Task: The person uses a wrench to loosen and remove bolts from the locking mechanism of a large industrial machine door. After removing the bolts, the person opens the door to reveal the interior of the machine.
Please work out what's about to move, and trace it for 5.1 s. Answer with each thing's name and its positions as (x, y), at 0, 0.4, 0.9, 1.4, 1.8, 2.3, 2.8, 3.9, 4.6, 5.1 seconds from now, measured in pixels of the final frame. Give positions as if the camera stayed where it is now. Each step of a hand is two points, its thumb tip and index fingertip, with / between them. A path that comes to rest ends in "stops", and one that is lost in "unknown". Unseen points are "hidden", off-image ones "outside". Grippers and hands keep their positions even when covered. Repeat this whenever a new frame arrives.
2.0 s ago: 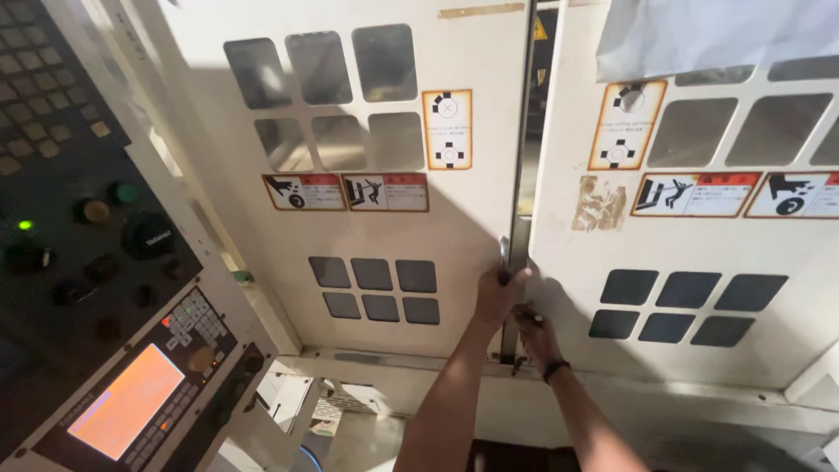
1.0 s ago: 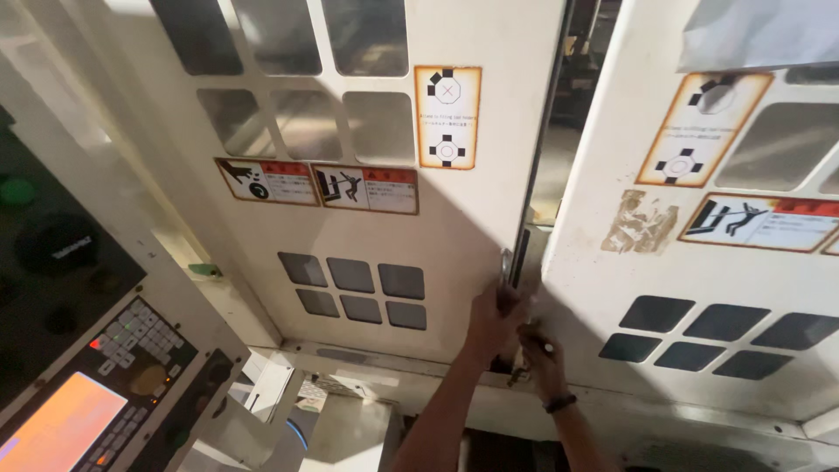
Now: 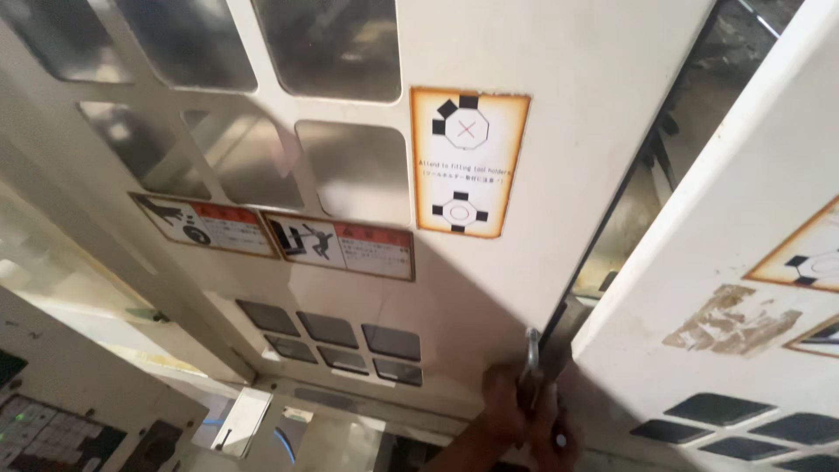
cream sliding machine door with long handle: (321, 243) (322, 238) (334, 236) (325, 271) (317, 291) (342, 285) (343, 290) (338, 294) (332, 300) (334, 300)
cream sliding machine door with tape residue: (754, 308) (741, 303) (773, 302) (787, 317) (811, 330) (823, 353) (823, 366) (810, 372) (808, 376) (805, 377)
small metal wrench: (557, 441) (555, 437) (542, 446) (543, 469) outside outside outside outside outside outside
left hand: (554, 383)/(534, 373) (549, 380)/(531, 375) (546, 383)/(530, 373) (550, 427)/(530, 422) (560, 441)/(535, 431) (569, 444)/(542, 442) (570, 450)/(545, 446) (566, 452)/(540, 451) (564, 456)/(540, 454) (565, 459)/(541, 458)
right hand: (538, 409)/(541, 396) (538, 403)/(537, 389) (539, 420)/(546, 398) (542, 445)/(546, 427) (549, 463)/(553, 429) (546, 468)/(557, 432) outside/(561, 436) outside/(562, 441) outside/(564, 445) outside/(564, 446)

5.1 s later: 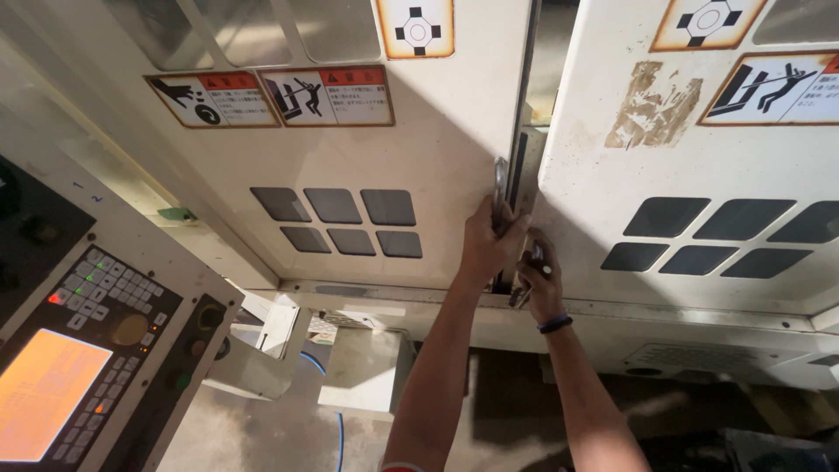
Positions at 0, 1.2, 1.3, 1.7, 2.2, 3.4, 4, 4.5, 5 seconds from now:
cream sliding machine door with long handle: (321, 115) (323, 126) (323, 128) (334, 139) (330, 144) (355, 129) (337, 93) (332, 83) (329, 86)
cream sliding machine door with tape residue: (714, 125) (710, 133) (708, 134) (706, 155) (691, 160) (695, 148) (726, 136) (737, 133) (752, 131)
left hand: (525, 217)/(507, 219) (526, 218)/(507, 220) (525, 218)/(507, 221) (529, 222)/(511, 224) (524, 223)/(507, 222) (539, 203)/(521, 217) (540, 207)/(519, 215) (529, 213)/(510, 216) (530, 216)/(511, 220)
right hand: (520, 265)/(530, 230) (521, 267)/(532, 232) (520, 269)/(531, 232) (526, 272)/(538, 238) (521, 274)/(533, 239) (528, 281)/(528, 277) (516, 275)/(519, 270) (507, 272)/(509, 268) (510, 272)/(513, 269)

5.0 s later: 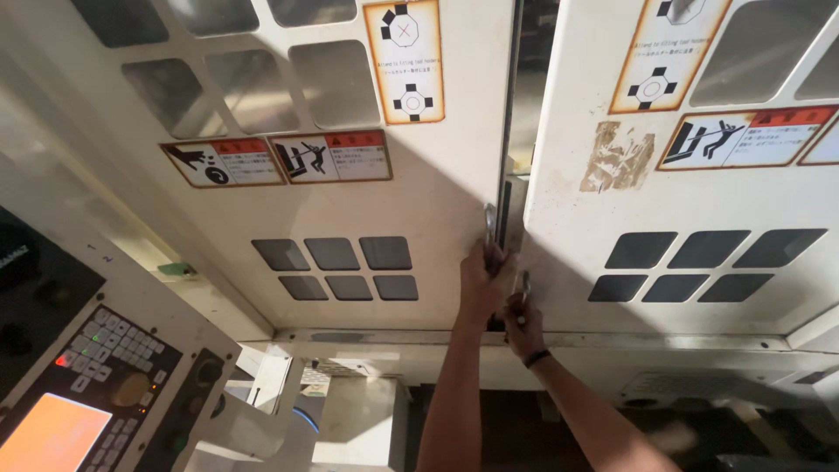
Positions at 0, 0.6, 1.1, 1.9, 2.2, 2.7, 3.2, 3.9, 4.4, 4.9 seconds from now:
cream sliding machine door with tape residue: (701, 155) (704, 142) (705, 146) (694, 153) (690, 153) (697, 154) (696, 155) (685, 155) (683, 144) (678, 130)
left hand: (515, 254)/(499, 260) (516, 252)/(499, 257) (513, 254)/(497, 259) (511, 253)/(497, 258) (512, 251)/(498, 257) (514, 253)/(498, 259) (514, 252)/(499, 257) (513, 252)/(499, 257) (508, 244)/(492, 252) (519, 236)/(507, 246)

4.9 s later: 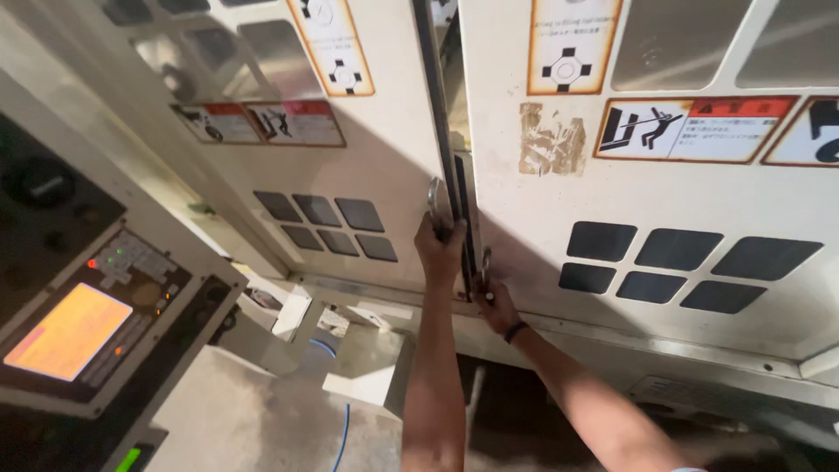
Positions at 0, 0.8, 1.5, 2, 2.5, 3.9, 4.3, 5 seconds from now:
cream sliding machine door with long handle: (288, 134) (293, 108) (317, 126) (318, 137) (309, 152) (338, 181) (339, 176) (341, 173)
cream sliding machine door with tape residue: (662, 147) (681, 175) (716, 196) (688, 193) (686, 185) (660, 219) (672, 223) (681, 221)
small metal wrench: (486, 294) (470, 302) (487, 315) (492, 315) (503, 320) (486, 349) (489, 359) (493, 355)
left hand: (461, 221)/(449, 227) (454, 231)/(439, 231) (470, 245)/(457, 245) (477, 244)/(462, 244) (471, 253)/(457, 249) (506, 266)/(480, 254) (516, 277)/(468, 241) (501, 290)/(474, 252)
right hand: (476, 291)/(476, 292) (463, 293)/(466, 292) (477, 307)/(478, 307) (478, 308)/(486, 307) (491, 320)/(493, 309) (479, 324)/(482, 308) (478, 318)/(485, 297) (490, 331)/(487, 322)

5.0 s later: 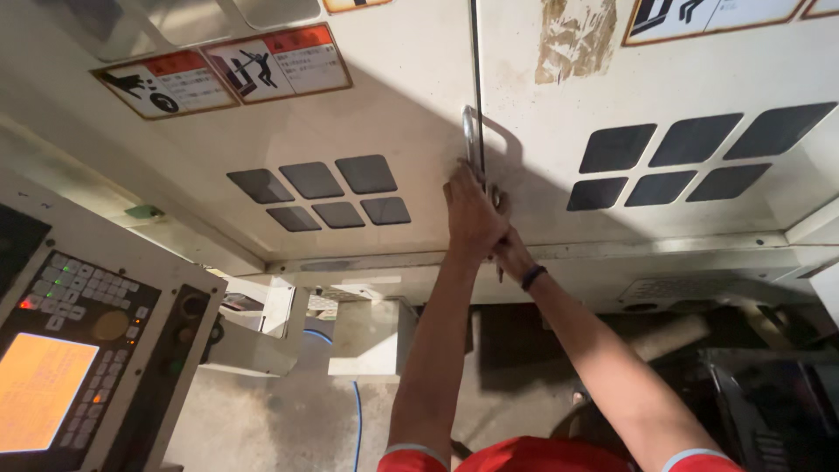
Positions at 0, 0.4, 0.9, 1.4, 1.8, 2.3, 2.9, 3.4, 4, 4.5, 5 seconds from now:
cream sliding machine door with long handle: (286, 105) (286, 102) (278, 86) (286, 84) (284, 103) (280, 116) (283, 116) (279, 116) (275, 122) (268, 126) (259, 122)
cream sliding machine door with tape residue: (671, 72) (671, 66) (683, 50) (695, 51) (674, 51) (632, 52) (633, 54) (654, 54) (676, 54) (695, 63) (673, 51)
small metal wrench: (499, 265) (496, 267) (497, 249) (498, 244) (498, 245) (497, 246) (498, 249) (507, 247) (520, 247) (527, 249) (504, 248)
left hand: (506, 196)/(468, 163) (493, 192)/(461, 159) (504, 191)/(464, 156) (512, 190)/(475, 151) (509, 191)/(466, 151) (490, 184)/(464, 148) (494, 185)/(466, 151) (494, 187)/(467, 152) (489, 177)/(469, 169) (479, 171)/(461, 181) (479, 170)/(462, 180)
right hand: (490, 242)/(486, 235) (493, 234)/(485, 225) (489, 230)/(483, 217) (493, 236)/(485, 232) (494, 222)/(490, 206) (489, 227)/(485, 220) (481, 224)/(482, 198) (496, 229)/(499, 199) (511, 229)/(512, 219) (519, 228)/(524, 217) (496, 232)/(499, 225)

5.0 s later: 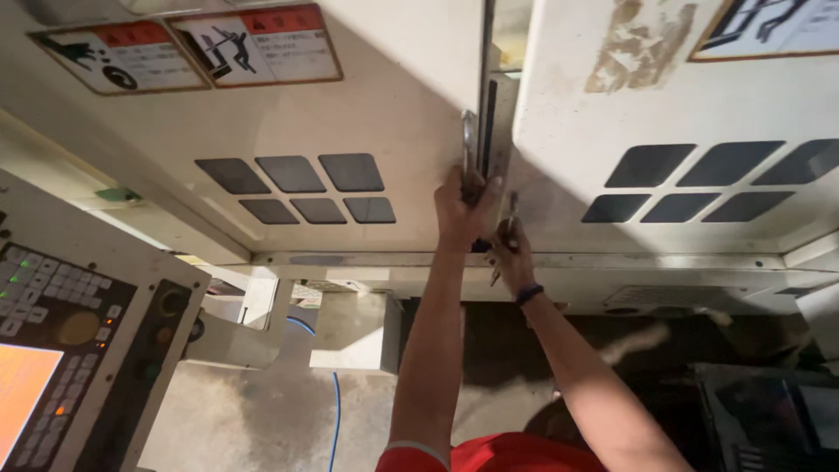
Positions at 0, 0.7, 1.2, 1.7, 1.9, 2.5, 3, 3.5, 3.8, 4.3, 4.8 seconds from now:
cream sliding machine door with long handle: (265, 94) (270, 117) (293, 127) (290, 121) (288, 119) (290, 116) (290, 117) (290, 113) (291, 112) (289, 99) (280, 92)
cream sliding machine door with tape residue: (701, 85) (656, 96) (645, 96) (651, 89) (652, 86) (654, 86) (652, 87) (650, 87) (648, 89) (649, 85) (650, 82)
left hand: (498, 180)/(479, 188) (509, 187)/(477, 176) (520, 191)/(496, 177) (512, 185)/(494, 184) (513, 185)/(495, 182) (512, 185)/(497, 178) (513, 186)/(497, 181) (511, 186)/(497, 182) (511, 185)/(495, 180) stops
right hand: (495, 243)/(499, 236) (489, 249)/(491, 216) (486, 245)/(486, 236) (487, 247)/(489, 225) (488, 244)/(490, 228) (489, 242)/(491, 218) (488, 247)/(490, 232) (488, 248)/(490, 229) (485, 248)/(487, 229) (485, 244)/(489, 215) (483, 241)/(486, 215)

